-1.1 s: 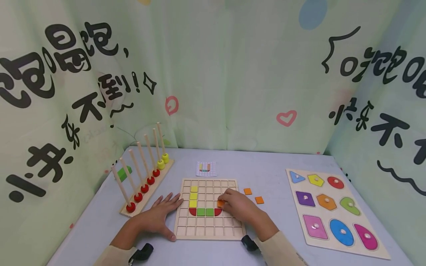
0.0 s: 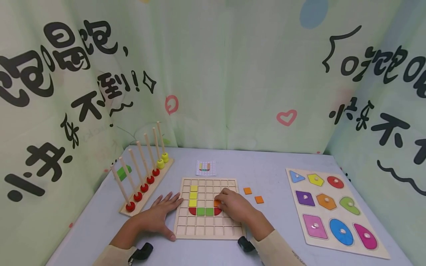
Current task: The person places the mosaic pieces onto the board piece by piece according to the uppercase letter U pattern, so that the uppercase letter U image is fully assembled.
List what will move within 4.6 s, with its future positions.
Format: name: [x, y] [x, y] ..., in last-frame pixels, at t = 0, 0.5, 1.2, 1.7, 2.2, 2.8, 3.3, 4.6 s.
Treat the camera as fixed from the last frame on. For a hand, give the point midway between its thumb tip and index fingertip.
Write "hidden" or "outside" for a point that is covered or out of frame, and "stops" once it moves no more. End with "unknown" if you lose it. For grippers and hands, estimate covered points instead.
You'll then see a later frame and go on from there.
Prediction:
orange square tile: [260, 199] [260, 199] hidden hidden [260, 200] [259, 200] [251, 200] [231, 196]
right hand: [221, 201] [221, 201] [237, 200] [254, 200] [261, 199] [261, 200] [254, 198] [234, 195]

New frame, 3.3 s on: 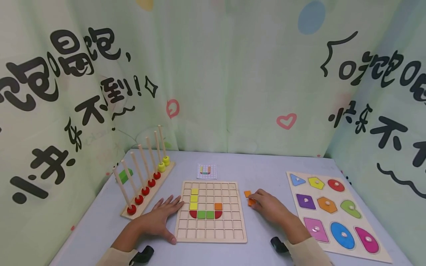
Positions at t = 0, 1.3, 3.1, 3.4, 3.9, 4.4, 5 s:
orange square tile: [252, 202] [232, 199] [218, 199] stops
right hand: [254, 201] [235, 198] [222, 197] [222, 197] [227, 196] [244, 194] [251, 193]

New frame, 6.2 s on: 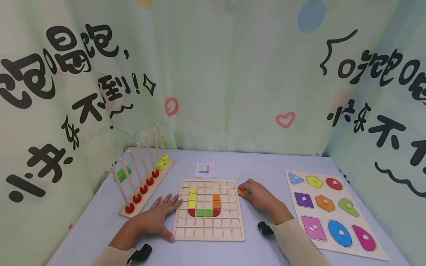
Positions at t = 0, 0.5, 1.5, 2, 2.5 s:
orange square tile: [241, 192] [238, 190] [224, 189] [219, 189] [217, 190]
right hand: [245, 191] [241, 188] [227, 188] [223, 188] [221, 189]

